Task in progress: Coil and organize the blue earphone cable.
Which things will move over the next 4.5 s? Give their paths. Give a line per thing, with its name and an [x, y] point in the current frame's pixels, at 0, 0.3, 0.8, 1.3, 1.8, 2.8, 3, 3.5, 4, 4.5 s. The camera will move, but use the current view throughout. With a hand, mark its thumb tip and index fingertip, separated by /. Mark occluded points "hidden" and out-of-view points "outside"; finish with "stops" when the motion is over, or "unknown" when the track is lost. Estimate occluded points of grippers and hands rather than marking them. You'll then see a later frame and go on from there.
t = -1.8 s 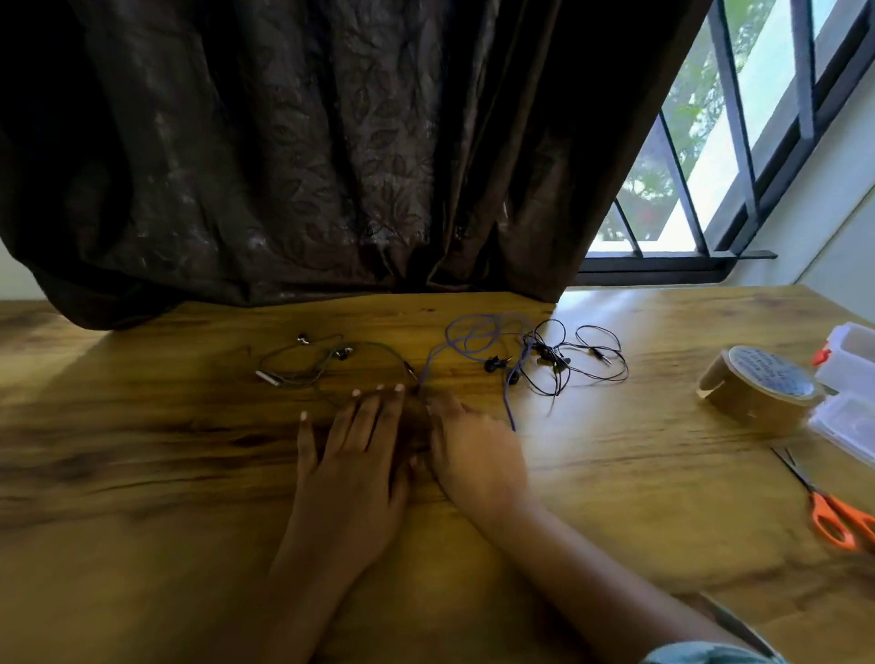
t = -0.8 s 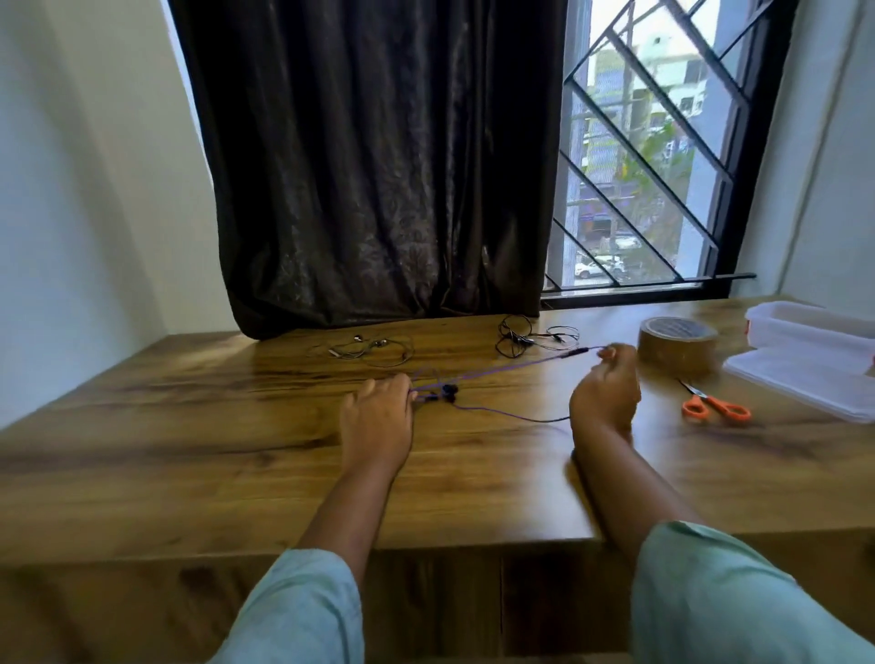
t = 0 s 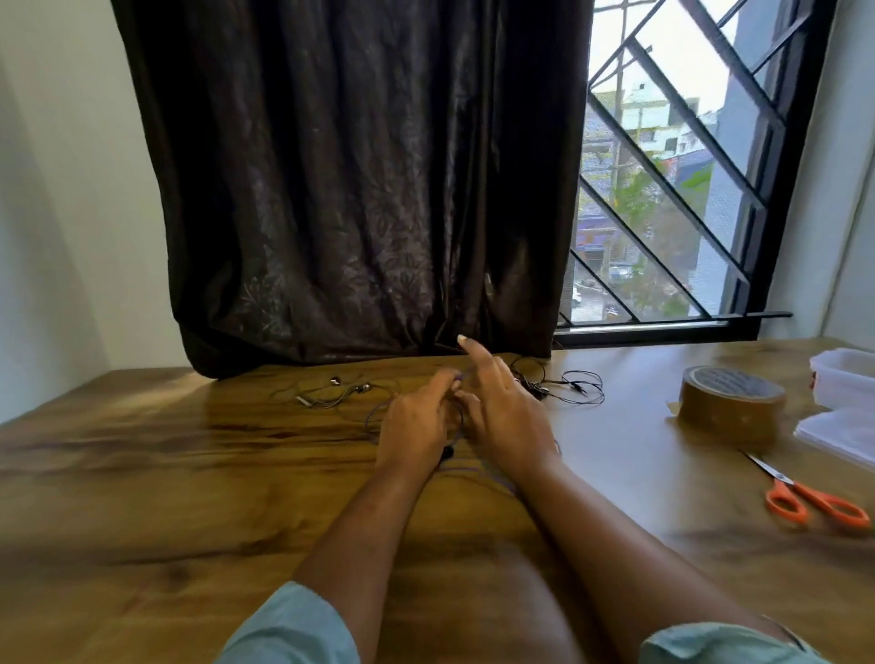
blue earphones: [453, 438] [479, 425] [467, 431] [453, 436] [452, 438] [446, 448] [449, 446] [450, 428] [457, 442] [412, 460]
left hand: [448, 393]/[460, 371] [467, 381]/[460, 387] [437, 384]/[440, 367] [448, 381]/[449, 363] [445, 387]/[429, 386] [354, 342]/[384, 329] [359, 327]/[401, 357] [427, 362]/[390, 337] [456, 333]/[464, 334] [452, 376]/[472, 370]
right hand: [458, 389]/[457, 343] [498, 367]/[502, 381] [530, 360]/[512, 368] [460, 385]/[442, 358] [448, 386]/[438, 378] [515, 343]/[516, 363] [500, 360]/[502, 356] [548, 338]/[542, 330] [471, 348]/[456, 352] [425, 427]/[397, 403]

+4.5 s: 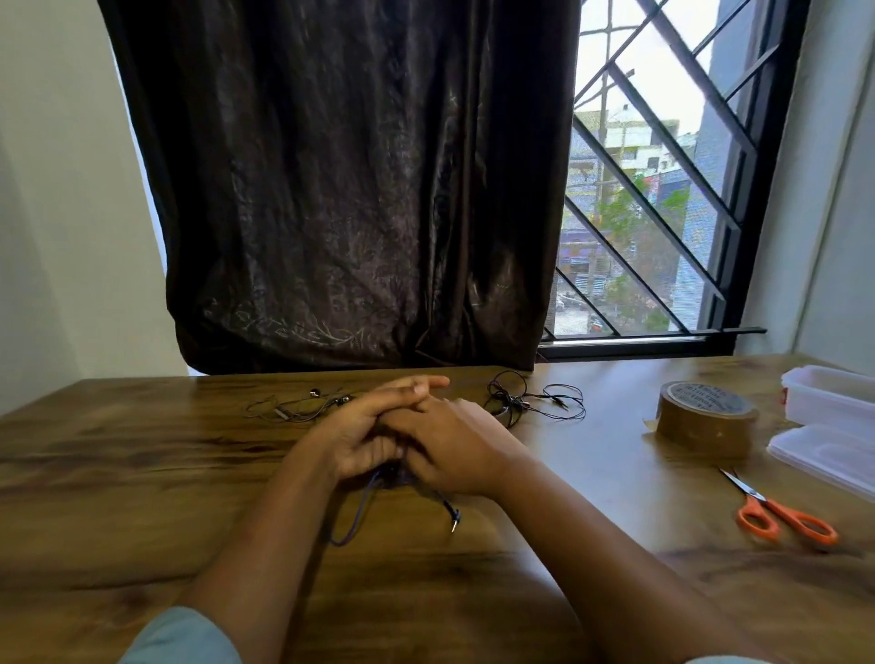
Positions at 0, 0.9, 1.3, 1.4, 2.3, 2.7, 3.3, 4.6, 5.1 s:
blue earphones: [388, 478] [396, 467] [410, 470] [411, 474] [412, 469] [398, 463] [401, 464] [435, 450] [477, 459]
left hand: [430, 392]/[451, 385] [343, 376]/[353, 350] [420, 377]/[425, 362] [452, 373]/[459, 373] [439, 367]/[435, 389] [358, 379]/[358, 374] [379, 354]/[368, 393] [403, 355]/[402, 371] [491, 436]/[501, 437]
right hand: [402, 444]/[374, 418] [484, 382]/[492, 388] [442, 392]/[456, 405] [440, 390]/[442, 386] [449, 374]/[452, 381] [474, 363]/[474, 373] [476, 365]/[481, 379] [479, 364]/[482, 372] [492, 354]/[493, 365]

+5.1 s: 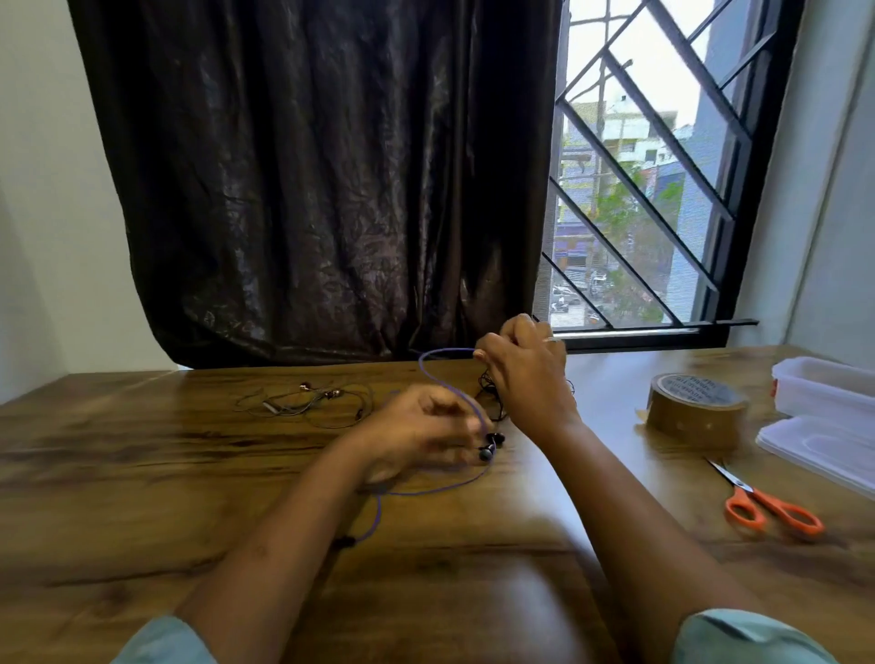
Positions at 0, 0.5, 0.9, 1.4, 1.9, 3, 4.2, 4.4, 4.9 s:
blue earphones: [465, 452] [452, 452] [427, 454] [420, 496] [450, 458] [439, 447] [455, 386] [421, 365] [377, 358]
left hand: [479, 429]/[488, 430] [426, 363]/[433, 315] [415, 351]/[429, 368] [357, 340]/[361, 320] [444, 384]/[478, 371] [434, 385]/[464, 389] [448, 369]/[487, 355] [412, 345]/[437, 322] [384, 362]/[388, 339]
right hand: [480, 347]/[482, 358] [459, 369]/[431, 364] [481, 350]/[476, 347] [384, 411]/[393, 418] [475, 355]/[471, 351] [456, 359]/[462, 370] [484, 369]/[477, 361] [453, 369]/[453, 371] [387, 406]/[384, 399]

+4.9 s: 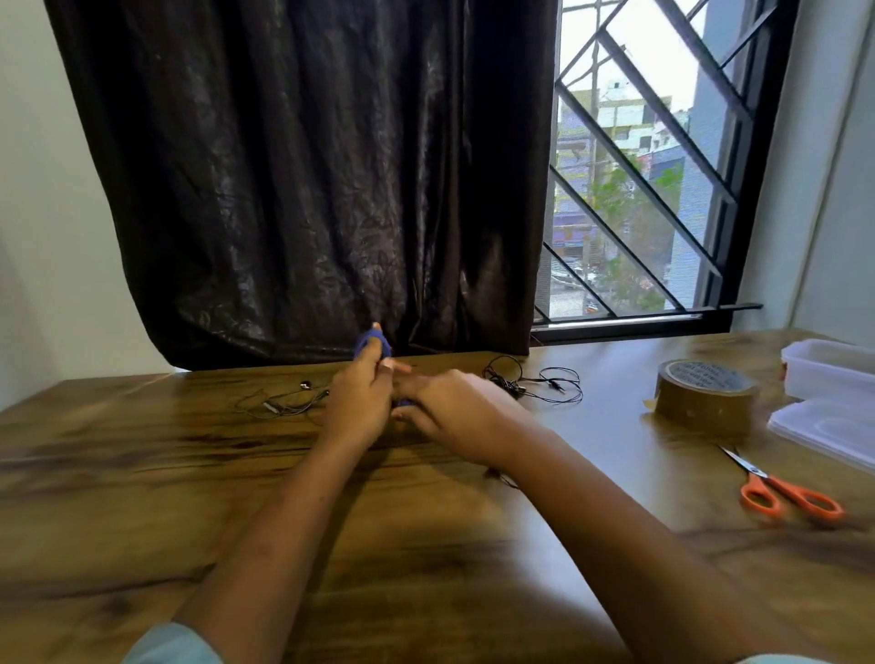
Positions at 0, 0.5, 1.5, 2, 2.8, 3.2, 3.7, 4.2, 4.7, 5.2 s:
blue earphones: [379, 353] [438, 386] [422, 402] [423, 360] [416, 360] [404, 356] [417, 361] [431, 369] [412, 380] [419, 394]
left hand: [386, 357]/[389, 334] [437, 353]/[469, 373] [422, 342]/[456, 381] [415, 333]/[445, 321] [410, 343]/[436, 340] [397, 338]/[418, 317] [413, 344]/[435, 324] [429, 356]/[452, 340] [404, 364]/[430, 356] [419, 360]/[437, 372]
right hand: [392, 403]/[388, 395] [456, 338]/[455, 351] [440, 367]/[440, 371] [448, 366]/[431, 365] [435, 372]/[415, 354] [428, 364]/[423, 343] [435, 358]/[429, 345] [442, 364]/[443, 360] [398, 406]/[399, 391] [399, 423]/[402, 400]

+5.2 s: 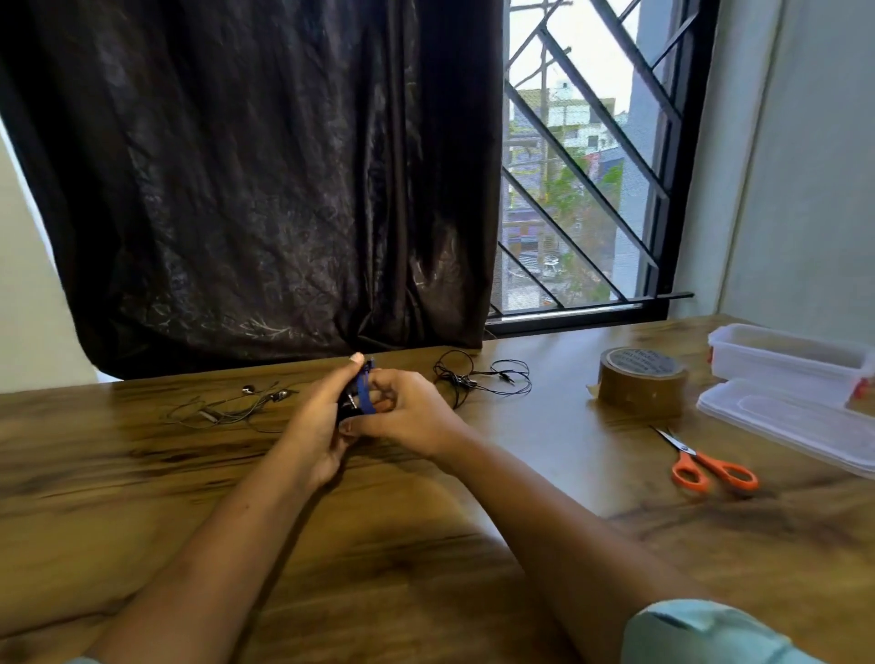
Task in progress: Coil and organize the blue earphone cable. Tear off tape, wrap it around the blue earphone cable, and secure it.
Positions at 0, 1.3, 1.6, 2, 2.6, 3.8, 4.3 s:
blue earphones: [360, 394] [383, 422] [394, 444] stops
brown tape roll: [643, 381] [643, 381] [643, 381] [643, 381] [611, 377] [554, 397] [568, 403]
left hand: [363, 359]/[383, 370] [368, 385]/[384, 411] [386, 417]/[376, 431] [386, 387]/[385, 394] [549, 404]/[548, 378] [477, 392]/[484, 389] [496, 416]/[499, 414]
right hand: [343, 425]/[346, 401] [400, 399]/[398, 383] [411, 423]/[413, 417] [459, 379]/[456, 386] [599, 383]/[589, 358] [551, 387]/[534, 369] [561, 400]/[543, 387]

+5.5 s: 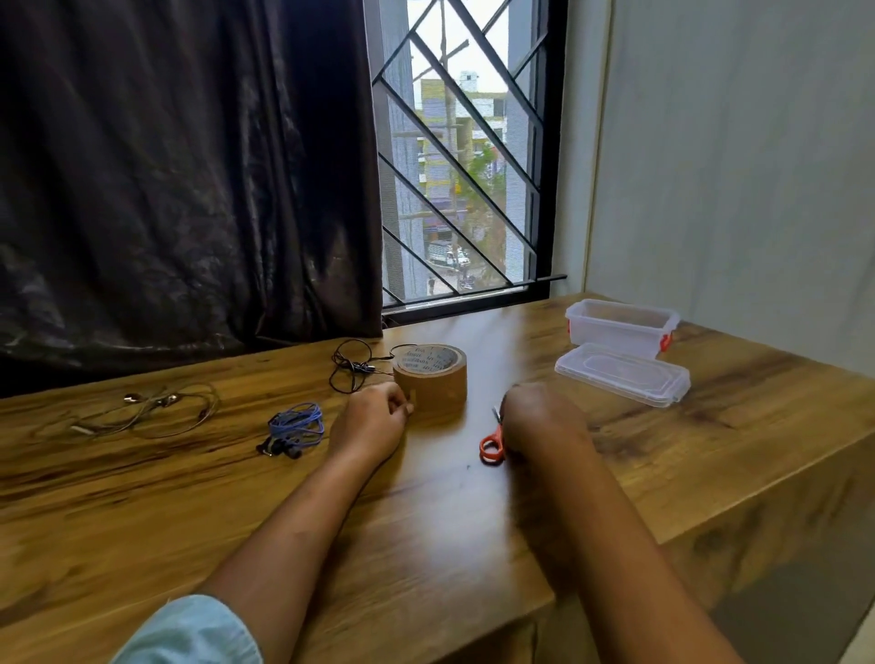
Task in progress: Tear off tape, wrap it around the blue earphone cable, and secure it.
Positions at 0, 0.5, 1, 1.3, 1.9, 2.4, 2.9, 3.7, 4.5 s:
orange-handled scissors: [495, 440] [482, 443] [416, 364] [401, 363] hidden hidden hidden [502, 389] hidden
left hand: [413, 400]/[408, 408] [368, 399]/[372, 390] [377, 404]/[382, 389] [383, 407]/[387, 400] [382, 408]/[376, 408] [378, 393]/[369, 395] [377, 398]/[378, 394] [370, 401]/[394, 393] [354, 395]/[377, 394]
right hand: [521, 418]/[517, 410] [493, 428]/[487, 413] [430, 357]/[413, 347] [399, 334]/[386, 324] [368, 354]/[350, 332] [358, 377]/[364, 368] [386, 354]/[376, 343] [506, 394]/[510, 390] [438, 400]/[431, 379]

